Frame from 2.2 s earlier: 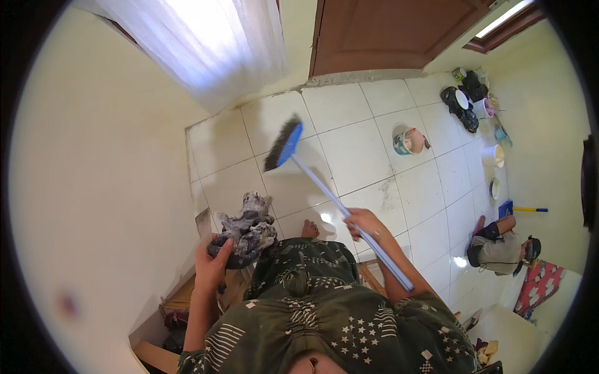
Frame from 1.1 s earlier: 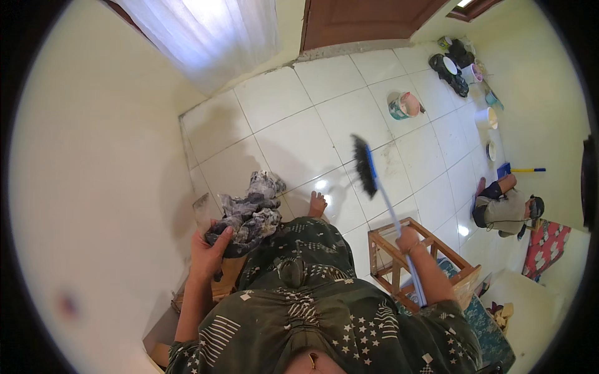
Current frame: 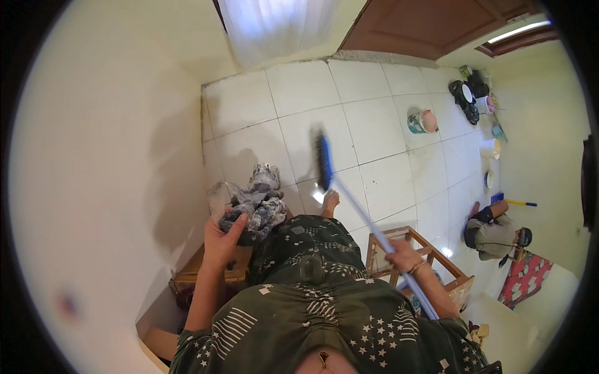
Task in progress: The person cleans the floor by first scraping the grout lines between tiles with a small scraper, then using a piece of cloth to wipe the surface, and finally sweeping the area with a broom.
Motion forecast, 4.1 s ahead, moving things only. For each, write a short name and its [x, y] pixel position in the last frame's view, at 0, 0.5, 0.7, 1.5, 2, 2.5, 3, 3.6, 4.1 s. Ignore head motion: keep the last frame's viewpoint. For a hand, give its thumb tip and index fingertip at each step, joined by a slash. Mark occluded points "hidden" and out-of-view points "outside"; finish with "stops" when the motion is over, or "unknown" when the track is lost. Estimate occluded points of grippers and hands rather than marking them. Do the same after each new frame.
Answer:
blue broom with black bristles: [352, 201] [407, 204] [360, 195] [411, 173] [415, 166] [408, 169] [350, 167] [345, 154] [396, 135]
gray patterned cloth: [255, 207] [247, 204] [250, 203] [290, 185] [370, 182] [367, 164] stops
small metal scraper: [218, 208] [203, 211] [210, 203] [289, 175] [386, 186] [286, 171] [263, 205] [259, 212] [299, 199]
left hand: [243, 217]/[239, 212] [228, 215]/[222, 210] [233, 208]/[226, 204] [308, 187]/[301, 183] [393, 198]/[387, 186] [295, 179]/[291, 181] [271, 209]/[269, 213] [269, 211]/[267, 217] [309, 200]/[304, 206]
right hand: [386, 255]/[385, 244] [410, 236]/[412, 233] [388, 241]/[386, 232] [418, 197]/[417, 198] [427, 210]/[424, 202] [415, 210]/[413, 199] [376, 212]/[373, 201] [365, 166]/[365, 167] [424, 166]/[417, 162]

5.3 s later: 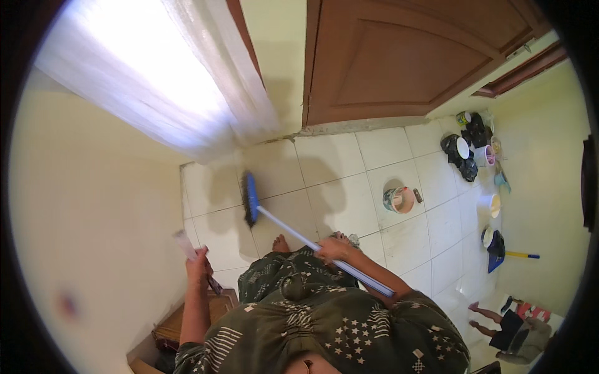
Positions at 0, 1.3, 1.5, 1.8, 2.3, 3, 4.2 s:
blue broom with black bristles: [288, 230] [393, 182] [403, 203] [326, 274] [403, 242] [394, 209] [410, 256]
small metal scraper: [194, 256] [247, 315] [260, 311] [264, 315] [265, 338] [289, 344] [292, 341]
left hand: [205, 248]/[205, 254] [260, 306]/[260, 312] [272, 299]/[271, 305] [275, 305]/[274, 311] [273, 329]/[275, 334] [297, 333]/[298, 338] [298, 331]/[301, 335]
right hand: [320, 256]/[324, 257] [406, 204]/[409, 208] [420, 239]/[420, 237] [360, 283]/[363, 282] [423, 268]/[422, 267] [402, 225]/[405, 229] [441, 275]/[444, 274]

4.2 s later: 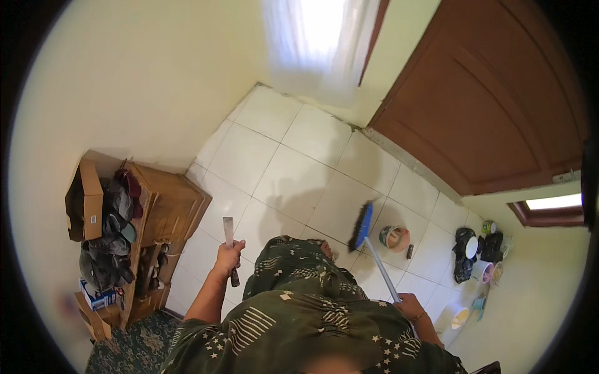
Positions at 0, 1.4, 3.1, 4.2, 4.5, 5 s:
blue broom with black bristles: [379, 264] [245, 255] [255, 176] [239, 144] [307, 180] [283, 227]
small metal scraper: [230, 246] [199, 259] [158, 201] [164, 183] [169, 183] [216, 186]
left hand: [244, 242]/[242, 248] [210, 254]/[210, 260] [166, 197]/[165, 204] [173, 186]/[171, 190] [178, 186]/[175, 190] [228, 192]/[223, 197]
right hand: [391, 303]/[393, 304] [269, 266]/[271, 263] [268, 220]/[271, 220] [240, 159]/[242, 161] [301, 202]/[302, 206] [287, 266]/[288, 266]

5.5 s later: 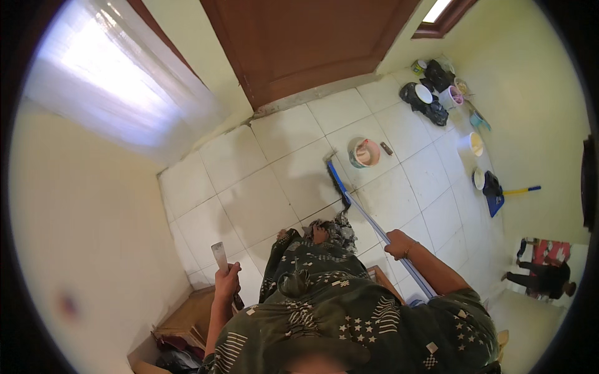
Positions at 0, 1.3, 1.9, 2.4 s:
blue broom with black bristles: [367, 217] [357, 178] [415, 176] [307, 186]
small metal scraper: [225, 268] [211, 246] [246, 227] [264, 220]
small teal and pink bucket: [364, 152] [364, 152] [407, 153] [410, 148]
left hand: [237, 263]/[238, 270] [223, 242]/[224, 250] [261, 221]/[261, 229] [276, 216]/[275, 226]
right hand: [388, 253]/[388, 248] [372, 202]/[376, 203] [423, 200]/[428, 202] [323, 200]/[322, 201]

